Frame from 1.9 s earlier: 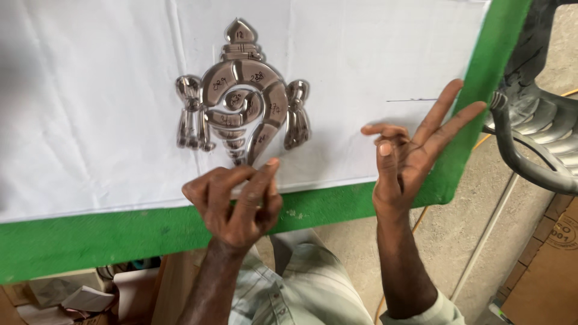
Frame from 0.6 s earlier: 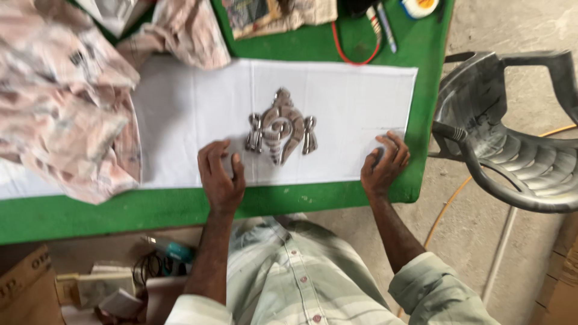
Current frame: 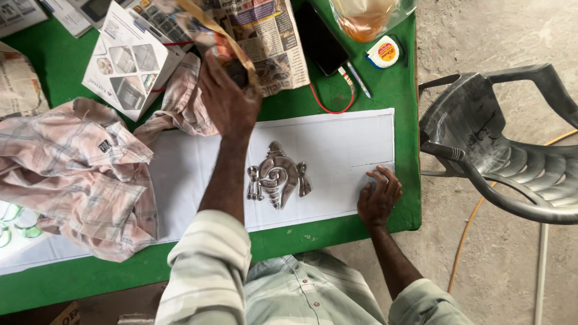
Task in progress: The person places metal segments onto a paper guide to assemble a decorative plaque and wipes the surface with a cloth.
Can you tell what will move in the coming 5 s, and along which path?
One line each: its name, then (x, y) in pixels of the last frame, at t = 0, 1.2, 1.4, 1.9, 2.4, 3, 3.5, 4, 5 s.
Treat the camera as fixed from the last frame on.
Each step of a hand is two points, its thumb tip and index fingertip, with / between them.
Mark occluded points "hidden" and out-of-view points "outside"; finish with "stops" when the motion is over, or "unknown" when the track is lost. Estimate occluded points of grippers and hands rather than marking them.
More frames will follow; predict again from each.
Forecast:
folded newspaper with brown tape: (253, 43) (255, 96) (255, 96) (255, 96) (255, 96) (255, 96) (255, 96) (264, 41) outside
left hand: (260, 71)/(201, 34) (207, 135)/(204, 135) (234, 190)/(233, 188) (251, 201)/(251, 188) (229, 194)/(228, 188) (219, 185)/(220, 179) (244, 118)/(206, 91) (254, 71)/(208, 52) outside

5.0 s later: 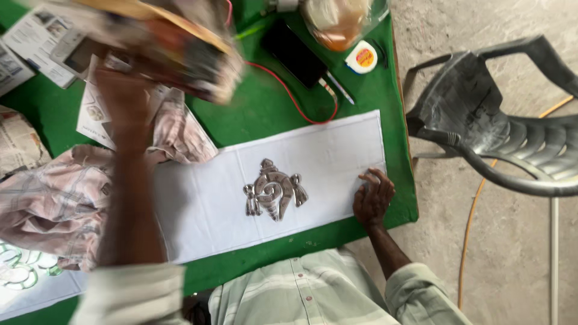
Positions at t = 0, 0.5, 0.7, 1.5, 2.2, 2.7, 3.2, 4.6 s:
pink plaid cloth: (63, 203) (63, 203) (69, 219) (58, 211) (8, 213) (4, 192) (66, 185) (53, 182)
folded newspaper with brown tape: (167, 41) (202, 83) (218, 94) (218, 94) (218, 94) (218, 94) (218, 94) (252, 78)
left hand: (155, 38)/(121, 8) (193, 86)/(173, 78) (202, 142)/(170, 121) (128, 210)/(90, 193) (41, 212)/outside (40, 181)/outside (166, 196)/(144, 183) (162, 149)/(170, 140)
right hand: (361, 183)/(361, 167) (360, 182)/(361, 167) (360, 182)/(360, 167) (360, 173)/(359, 163) (360, 174)/(358, 160) (358, 175)/(357, 162) (358, 172)/(358, 161) (288, 81)/(285, 69)

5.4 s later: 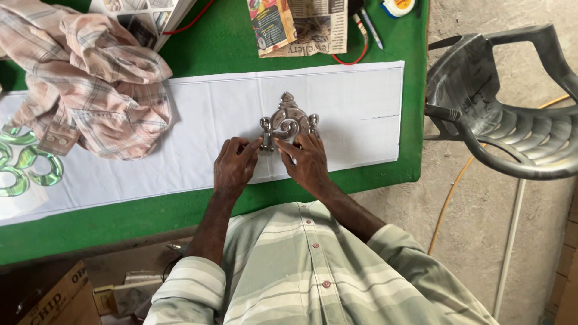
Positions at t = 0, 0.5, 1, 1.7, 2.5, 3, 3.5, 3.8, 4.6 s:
pink plaid cloth: (90, 83) (90, 83) (90, 83) (90, 83) outside outside outside stops
folded newspaper with brown tape: (298, 23) (298, 23) (298, 23) outside outside stops
left hand: (258, 148)/(263, 134) (244, 129)/(245, 120) (207, 181)/(202, 172) (182, 132)/(113, 133) unknown
right hand: (274, 145)/(267, 131) (355, 146)/(356, 133) (328, 129)/(324, 115) (235, 63)/(217, 5) (347, 128)/(345, 113) (360, 130)/(355, 118) (365, 136)/(360, 124) (363, 141)/(358, 132) (334, 143)/(325, 138)

